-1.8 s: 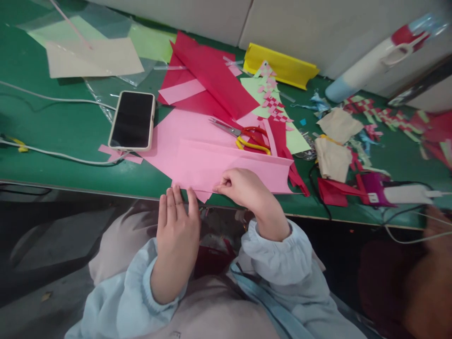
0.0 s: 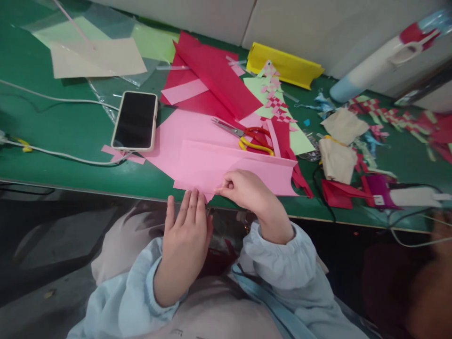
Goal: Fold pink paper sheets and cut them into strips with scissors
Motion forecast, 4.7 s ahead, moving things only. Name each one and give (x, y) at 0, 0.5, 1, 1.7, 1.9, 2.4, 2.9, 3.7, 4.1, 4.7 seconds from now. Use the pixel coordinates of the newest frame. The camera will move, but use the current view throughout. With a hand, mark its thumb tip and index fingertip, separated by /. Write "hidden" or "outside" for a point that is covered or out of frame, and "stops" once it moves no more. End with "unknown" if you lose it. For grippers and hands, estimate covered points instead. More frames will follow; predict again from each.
left hand: (209, 217)/(204, 194) (207, 210)/(195, 187) (206, 212)/(201, 187) (207, 213)/(216, 191) (207, 213)/(216, 191) (207, 214)/(215, 191) (216, 215)/(217, 191) (216, 215)/(230, 194) (216, 215)/(234, 193) (225, 218)/(231, 195)
right hand: (216, 189)/(227, 195) (215, 190)/(226, 195) (215, 190)/(227, 197) (234, 192)/(244, 198) (234, 193)/(244, 198) (232, 192)/(246, 199) (232, 192)/(244, 199) (252, 195)/(262, 202) stops

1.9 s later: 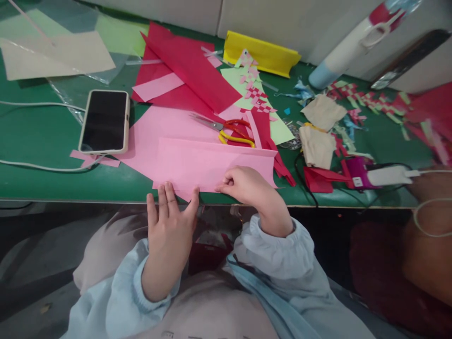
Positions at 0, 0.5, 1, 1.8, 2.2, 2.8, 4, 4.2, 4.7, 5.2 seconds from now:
left hand: (191, 211)/(198, 188) (191, 213)/(197, 189) (201, 212)/(199, 188) (201, 212)/(212, 190) (201, 212)/(216, 188) (210, 215)/(214, 190) (212, 210)/(216, 189) (212, 211)/(208, 187) (212, 212)/(203, 188) (191, 204)/(171, 185)
right hand: (217, 188)/(228, 193) (216, 188)/(229, 194) (216, 188)/(228, 194) (235, 189)/(245, 195) (235, 189)/(244, 193) (233, 188)/(245, 195) (240, 189)/(249, 194) (241, 189)/(250, 194) (245, 191)/(255, 197) (244, 192)/(255, 197)

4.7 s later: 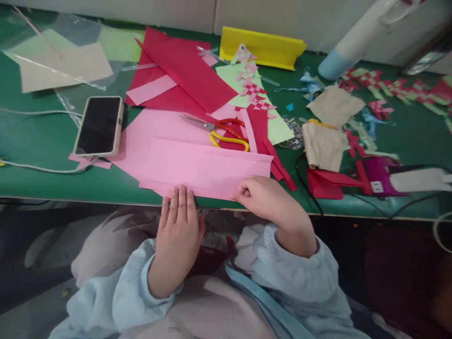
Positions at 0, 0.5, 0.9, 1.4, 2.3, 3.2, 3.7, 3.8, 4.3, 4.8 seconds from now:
left hand: (200, 216)/(190, 191) (177, 207)/(159, 187) (177, 208)/(160, 186) (209, 219)/(203, 191) (221, 222)/(215, 194) (213, 219)/(215, 193) (223, 222)/(220, 195) (224, 223)/(218, 195) (225, 220)/(220, 193) (226, 222)/(237, 197)
right hand: (236, 195)/(246, 201) (235, 195)/(247, 201) (235, 195)/(246, 201) (234, 195)/(244, 201) (232, 195)/(244, 202) (235, 195)/(245, 200) (232, 194)/(244, 203) (234, 196)/(246, 204) (244, 196)/(253, 203) (245, 196)/(252, 204)

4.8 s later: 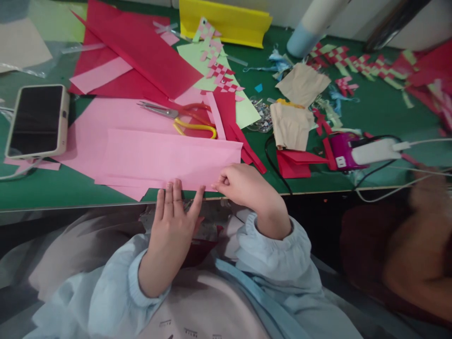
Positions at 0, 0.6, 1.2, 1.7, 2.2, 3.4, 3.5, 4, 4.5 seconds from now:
left hand: (200, 213)/(206, 186) (205, 215)/(210, 187) (207, 212)/(227, 189) (212, 213)/(223, 188) (213, 210)/(237, 190) (166, 211)/(153, 182) (158, 210)/(147, 181) (135, 209)/(126, 181) (141, 210)/(145, 184)
right hand: (217, 185)/(225, 192) (229, 187)/(239, 193) (227, 186)/(236, 192) (238, 187)/(243, 193) (242, 187)/(248, 193) (236, 205)/(235, 207) (225, 205)/(224, 196) (160, 206)/(159, 183) (185, 213)/(172, 182)

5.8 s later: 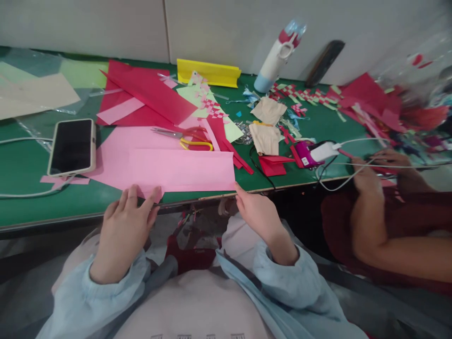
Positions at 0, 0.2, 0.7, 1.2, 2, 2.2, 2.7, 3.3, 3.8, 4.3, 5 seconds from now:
pink paper sheet with folded edges: (182, 170) (182, 171) (174, 173) (184, 182) (162, 176) (159, 178) (160, 178) (159, 177) (158, 181) (158, 180) (174, 175)
scissors with red and yellow handles: (185, 138) (185, 138) (185, 138) (185, 138) (185, 138) (185, 139) (182, 136) (233, 197) (227, 254) (230, 258) (235, 257)
left hand: (155, 208)/(159, 188) (156, 207)/(155, 187) (177, 212)/(177, 215) (195, 214)/(194, 224) (164, 201)/(165, 214) (161, 202)/(163, 214) (160, 204)/(162, 218) (162, 205)/(163, 218) (179, 209)/(182, 218) (186, 213)/(186, 224) (186, 209)/(185, 223)
right hand: (239, 199)/(235, 184) (232, 193)/(233, 189) (224, 201)/(221, 203) (207, 234)/(200, 232) (203, 145)/(199, 141) (196, 144)/(195, 139) (199, 136)/(194, 129) (233, 215)/(229, 190) (224, 272)/(218, 244) (232, 277)/(221, 251) (237, 271)/(228, 256)

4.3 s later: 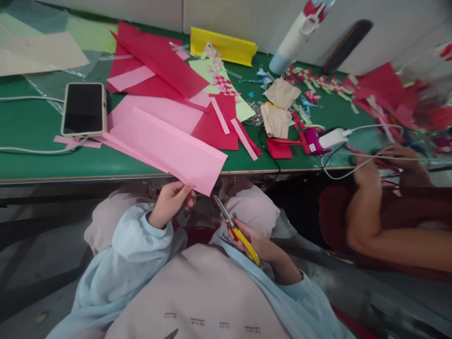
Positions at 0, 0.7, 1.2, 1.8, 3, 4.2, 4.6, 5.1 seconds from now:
pink paper sheet with folded edges: (168, 150) (183, 147) (187, 146) (187, 144) (181, 143) (181, 142) (181, 144) (182, 146)
scissors with red and yellow handles: (233, 227) (238, 227) (235, 224) (236, 224) (216, 211) (217, 213) (216, 213) (214, 210)
left hand: (194, 184)/(193, 196) (194, 181)/(192, 194) (196, 176)/(194, 192) (205, 189)/(201, 200) (197, 193)/(195, 205) (197, 193)/(194, 206) (197, 193)/(194, 207) (198, 195)/(195, 211)
right hand: (234, 242)/(223, 223) (239, 238)/(230, 228) (237, 238)/(228, 232) (240, 237)/(228, 229) (221, 225)/(217, 224) (222, 233)/(216, 223) (222, 233)/(217, 225) (221, 224)/(224, 230)

